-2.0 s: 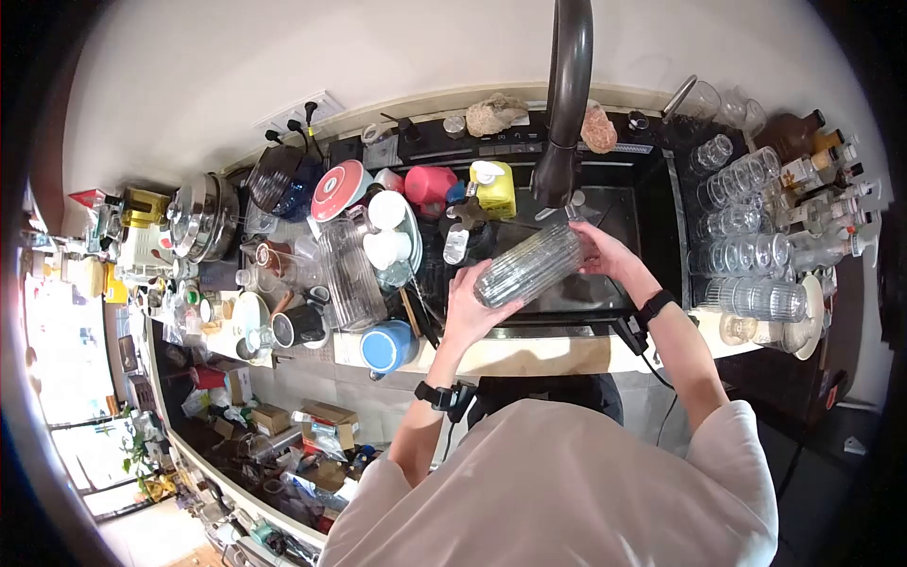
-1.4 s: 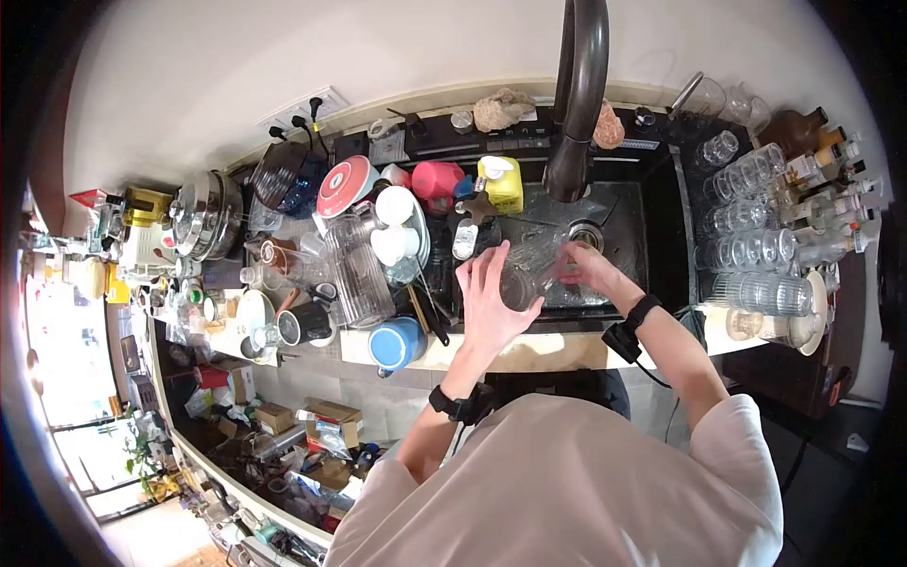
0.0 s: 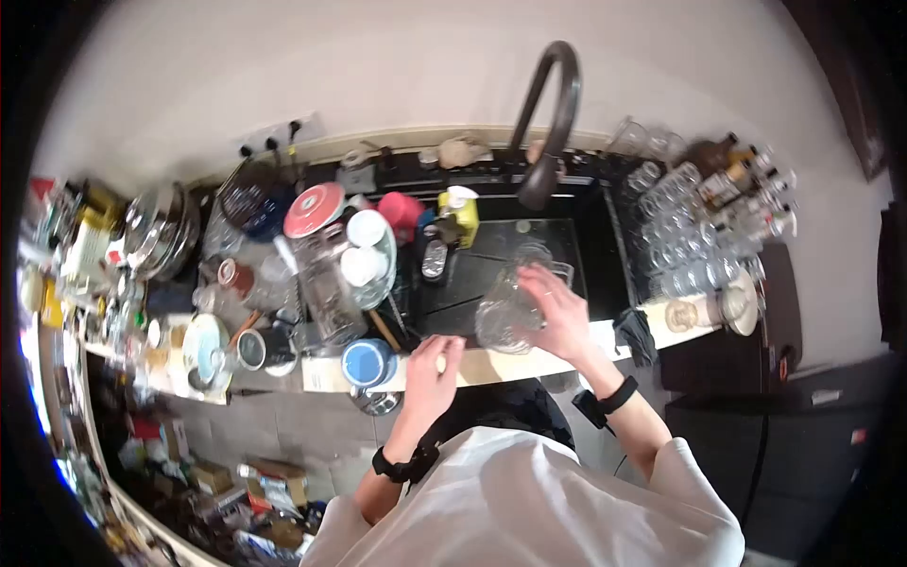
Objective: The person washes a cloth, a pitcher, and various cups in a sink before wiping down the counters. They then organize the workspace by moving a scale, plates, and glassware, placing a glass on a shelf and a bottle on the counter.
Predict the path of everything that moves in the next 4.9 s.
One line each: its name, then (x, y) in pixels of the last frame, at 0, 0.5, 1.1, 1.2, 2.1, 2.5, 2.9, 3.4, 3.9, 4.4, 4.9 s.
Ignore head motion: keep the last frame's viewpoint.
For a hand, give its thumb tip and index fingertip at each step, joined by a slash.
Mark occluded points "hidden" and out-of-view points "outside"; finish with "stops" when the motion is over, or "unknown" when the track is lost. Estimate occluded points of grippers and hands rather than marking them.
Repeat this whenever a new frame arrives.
ribbed glass pitcher: (513, 305) (551, 339) (533, 366) (530, 369) (538, 364) stops
white and brown plate with metal peeler: hidden (761, 281) (761, 281) (761, 281) (761, 281) (763, 278) (757, 274) (766, 275) (795, 298) (771, 365) (661, 395)
left hand: (460, 345)/(459, 343) (537, 346)/(522, 305) (532, 381)/(494, 341) (531, 384)/(491, 346) (507, 439)/(494, 434) (580, 446)/(564, 443) (602, 449)/(585, 448) (600, 456)/(583, 455) (603, 450)/(585, 449) (544, 489)/(528, 483) (470, 523)/(456, 514)
right hand: (519, 327)/(524, 279) (533, 408)/(505, 411) (649, 413)/(651, 394) (650, 411)/(653, 394) (770, 333)/(764, 333) (762, 294)/(758, 297) (753, 287)/(751, 287) (763, 289)/(763, 290) (801, 318)/(797, 316) (782, 384)/(776, 380) (707, 411)/(703, 389)

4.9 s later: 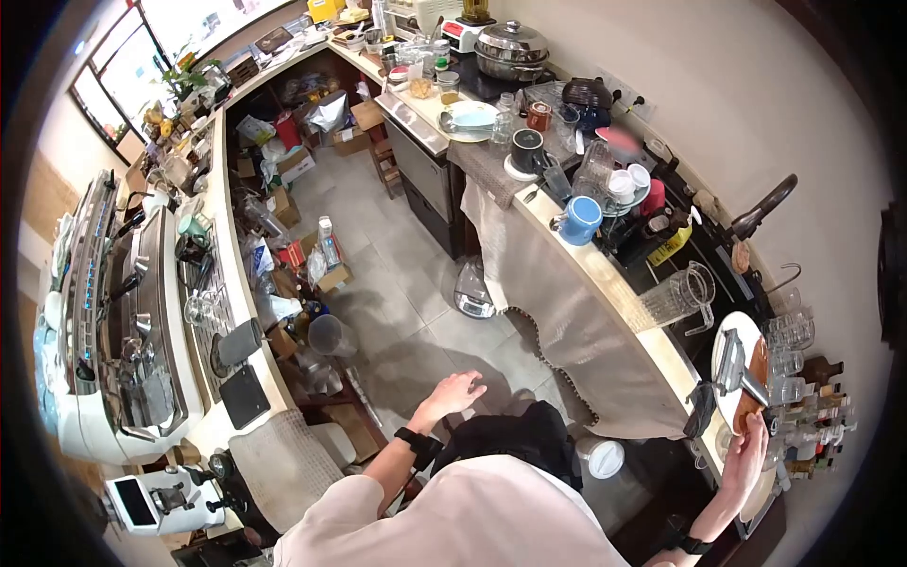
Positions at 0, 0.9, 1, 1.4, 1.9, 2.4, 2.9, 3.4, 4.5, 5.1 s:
white and brown plate with metal peeler: (740, 373) (589, 116) (591, 111) (609, 87) (608, 97) (609, 98) (609, 106) (541, 114) (526, 124) (526, 124)
small brown ceramic cup: (539, 115) (539, 115) (539, 115) (541, 117) (561, 118) stops
tall clear glass: hidden (563, 126) (563, 126) (563, 126) (563, 126) (563, 120) (539, 60) (480, 31) (463, 39) (450, 43)
left hand: (486, 389)/(479, 377) (462, 118)/(462, 116) (486, 104)/(488, 99) (529, 119)/(554, 111) (552, 124)/(571, 111) (541, 114)/(573, 98) (539, 62)/(544, 35) (483, 40)/(478, 10) (468, 48)/(464, 18) (454, 48)/(449, 19)
right hand: (756, 419)/(756, 410) (616, 132)/(617, 136) (618, 126)/(620, 131) (625, 107)/(629, 112) (625, 119)/(625, 123) (626, 121)/(627, 125) (625, 129)/(627, 133) (557, 130)/(558, 133) (549, 166)/(556, 162) (562, 151)/(566, 144)

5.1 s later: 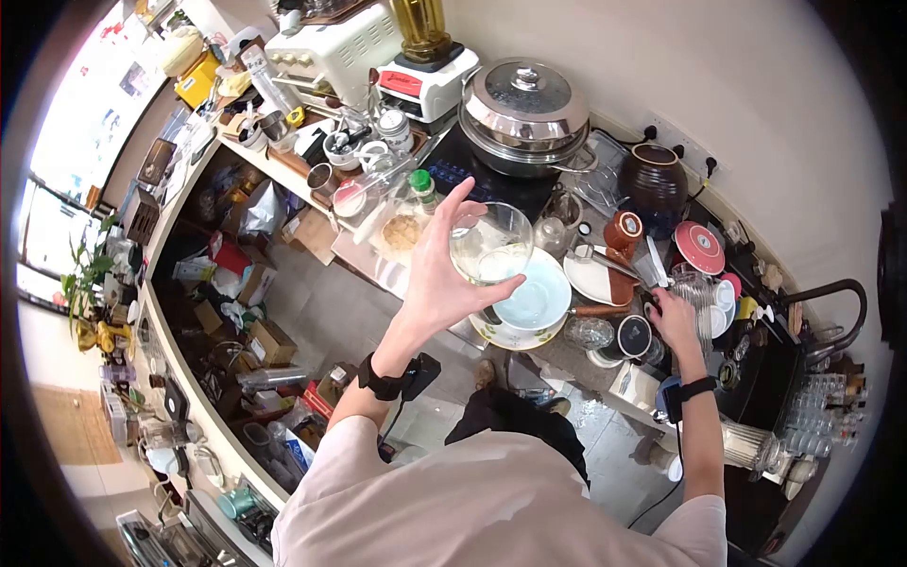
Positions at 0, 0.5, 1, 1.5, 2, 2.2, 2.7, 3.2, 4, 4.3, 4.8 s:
tall clear glass: (492, 245) (451, 256) (420, 350) (341, 395) (208, 317) (188, 298) (174, 220) (186, 160) (203, 152) (208, 177) (205, 347)
black-handled scissors: (648, 301) (719, 314) (634, 360) (415, 394) (204, 224) (175, 173) (199, 87) (264, 32) hidden hidden hidden
left hand: (516, 275)/(468, 176) (470, 294)/(418, 187) (346, 323)/(384, 236) (330, 408)/(299, 337) (207, 327)/(183, 297) (189, 297)/(168, 285) (175, 215)/(160, 211) (183, 159)/(178, 145) (193, 159)/(205, 129) (192, 187)/(210, 151) (170, 323)/(190, 297)
right hand: (654, 311)/(656, 295) (724, 321)/(724, 312) (652, 395)/(666, 346) (427, 411)/(434, 392) (211, 224)/(215, 217) (183, 170)/(187, 163) (205, 85)/(210, 80) (267, 26)/(273, 24) (198, 109)/(206, 103) (215, 214)/(235, 213) (179, 387)/(214, 392)

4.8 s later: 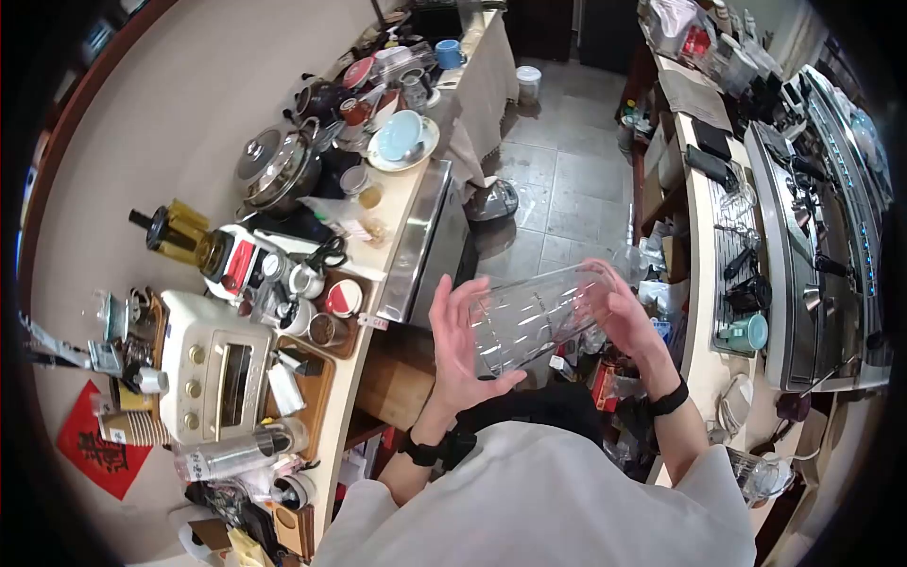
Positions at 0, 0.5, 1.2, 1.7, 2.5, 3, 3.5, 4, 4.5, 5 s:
tall clear glass: (536, 319) (579, 120) (568, 42) outside outside outside outside hidden hidden hidden
left hand: (528, 374)/(444, 272) (510, 156)/(497, 135) (574, 62)/(558, 46) (556, 2)/outside outside outside outside/(518, 7) outside/(521, 5) (522, 8)/(518, 15) outside
right hand: (610, 299)/(580, 267) (614, 115)/(614, 99) (570, 36)/(568, 25) outside outside outside outside outside outside outside

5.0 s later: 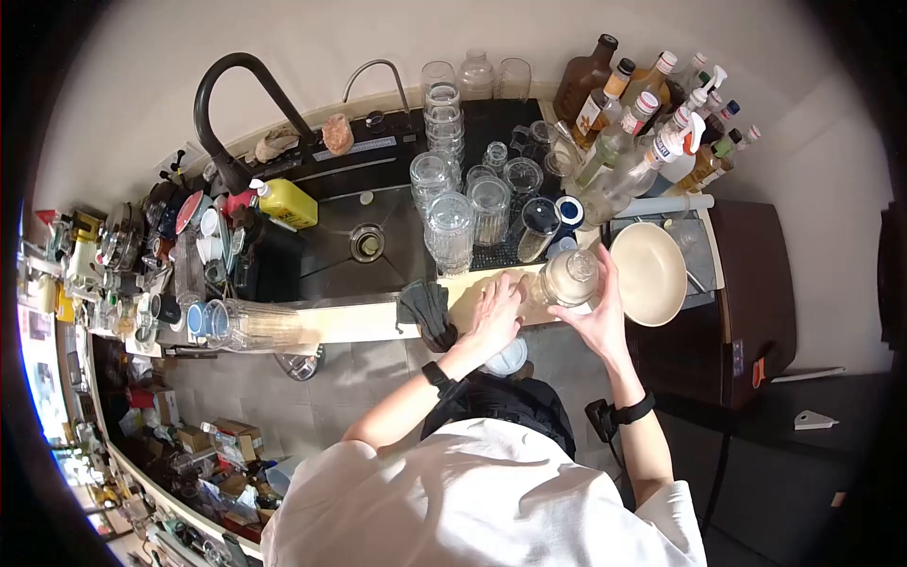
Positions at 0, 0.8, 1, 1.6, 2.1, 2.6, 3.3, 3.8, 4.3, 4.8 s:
clear plastic cocktail shaker: (568, 279) (561, 275) (553, 274) (462, 314) (318, 234) (327, 263) stops
small clear shaker cap: (506, 291) (504, 276) (554, 261) (455, 303) (305, 218) (312, 258) stops
clear domed shaker lid: (686, 241) (686, 241) (686, 241) (686, 241) (686, 241) (686, 241) (686, 241) (699, 240) (702, 306) (553, 340)
left hand: (516, 316)/(518, 286) (527, 287)/(511, 269) (587, 272)/(561, 235) (486, 325)/(441, 300) (290, 362)/(273, 349) (311, 377)/(306, 368) (417, 352)/(415, 340) (511, 371)/(509, 358) (487, 355)/(489, 339) (352, 353)/(350, 339)
right hand: (552, 311)/(601, 249) (562, 306)/(593, 247) (560, 308)/(585, 246) (473, 347)/(473, 272) (305, 265)/(309, 210) (322, 290)/(313, 246) (654, 281)/(654, 268) (718, 233)/(715, 234) (724, 278)/(697, 271) (554, 302)/(538, 313)

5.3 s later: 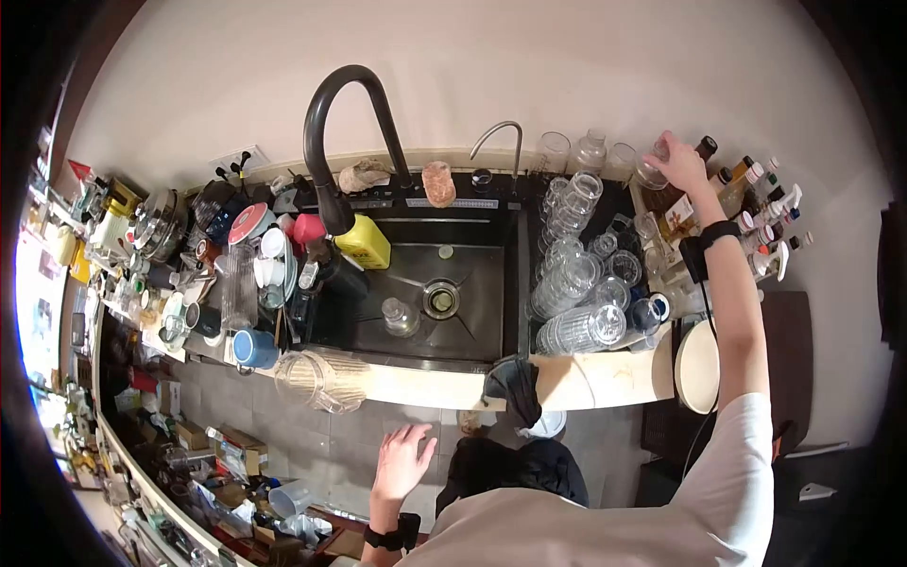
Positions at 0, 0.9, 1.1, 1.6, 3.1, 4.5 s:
clear domed shaker lid: (653, 167) (626, 156) stops
cream shallow bowl: (696, 367) (696, 367) (696, 367) (703, 368) (788, 408) (804, 399)
left hand: (432, 442)/(427, 430) (475, 431)/(471, 418) (521, 423)/(517, 409) (628, 448)/(635, 432) (662, 447)/(659, 433) (590, 440)/(580, 438)
right hand: (646, 156)/(664, 143) (683, 236)/(685, 215) (732, 372)/(740, 363) (712, 403)/(710, 399) (776, 434)/(774, 433) (783, 398)/(784, 391)

